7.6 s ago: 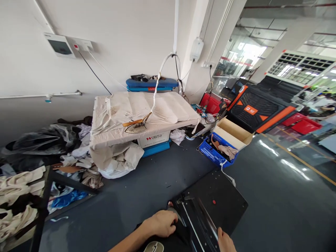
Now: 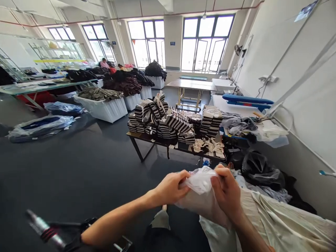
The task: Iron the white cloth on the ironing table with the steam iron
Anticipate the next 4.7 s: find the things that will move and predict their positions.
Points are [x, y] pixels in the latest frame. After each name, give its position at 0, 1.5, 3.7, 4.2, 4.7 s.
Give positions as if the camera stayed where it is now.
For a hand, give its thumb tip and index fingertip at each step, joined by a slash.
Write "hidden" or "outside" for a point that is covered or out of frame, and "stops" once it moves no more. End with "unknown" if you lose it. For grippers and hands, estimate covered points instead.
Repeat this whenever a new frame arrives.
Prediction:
translucent white plastic bag: [202, 193] [190, 101] [140, 96] [84, 102] [90, 117]
brown paper notebook: hidden [189, 103] [137, 98] [117, 110] [100, 120]
left hand: [187, 189]/[189, 181] [186, 92]/[185, 94] [133, 107]/[136, 107] unknown
right hand: [212, 174]/[213, 177] [199, 101]/[198, 102] unknown

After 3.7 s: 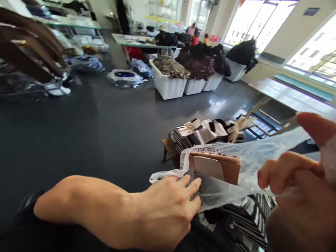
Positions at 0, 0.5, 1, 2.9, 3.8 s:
translucent white plastic bag: [228, 175] [87, 152] [121, 136] [210, 69] [241, 81]
brown paper notebook: [215, 170] [162, 145] [138, 133] [214, 59] [243, 84]

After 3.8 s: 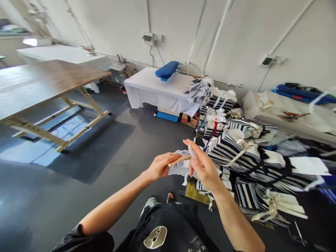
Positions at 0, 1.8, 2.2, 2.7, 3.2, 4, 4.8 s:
translucent white plastic bag: [181, 167] outside [200, 211] [166, 123] [174, 90] [194, 72] [222, 98]
brown paper notebook: [178, 160] hidden [180, 176] [152, 106] [164, 94] [175, 87] [175, 87]
left hand: [172, 163]/[179, 157] outside [184, 171]/[185, 170] [138, 94]/[136, 95] [157, 88]/[158, 87] unknown
right hand: [190, 160]/[184, 141] outside [234, 221]/[235, 196] [189, 114]/[189, 107] [189, 82]/[189, 80] [200, 72]/[199, 72] [244, 80]/[243, 81]

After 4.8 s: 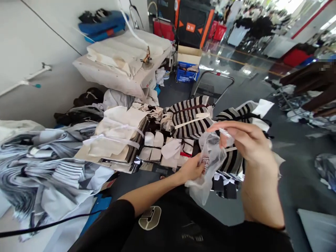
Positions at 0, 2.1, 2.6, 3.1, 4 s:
translucent white plastic bag: [207, 167] [200, 167] [202, 164] [215, 156] [227, 164]
left hand: [201, 163]/[206, 158] [202, 161]/[199, 160] [198, 151]/[195, 152] [204, 149]/[198, 150] [206, 161]/[201, 158]
right hand: [225, 128]/[213, 126] [213, 176]/[212, 169] [213, 172]/[210, 167] [216, 162]/[207, 162] [237, 169]/[230, 169]

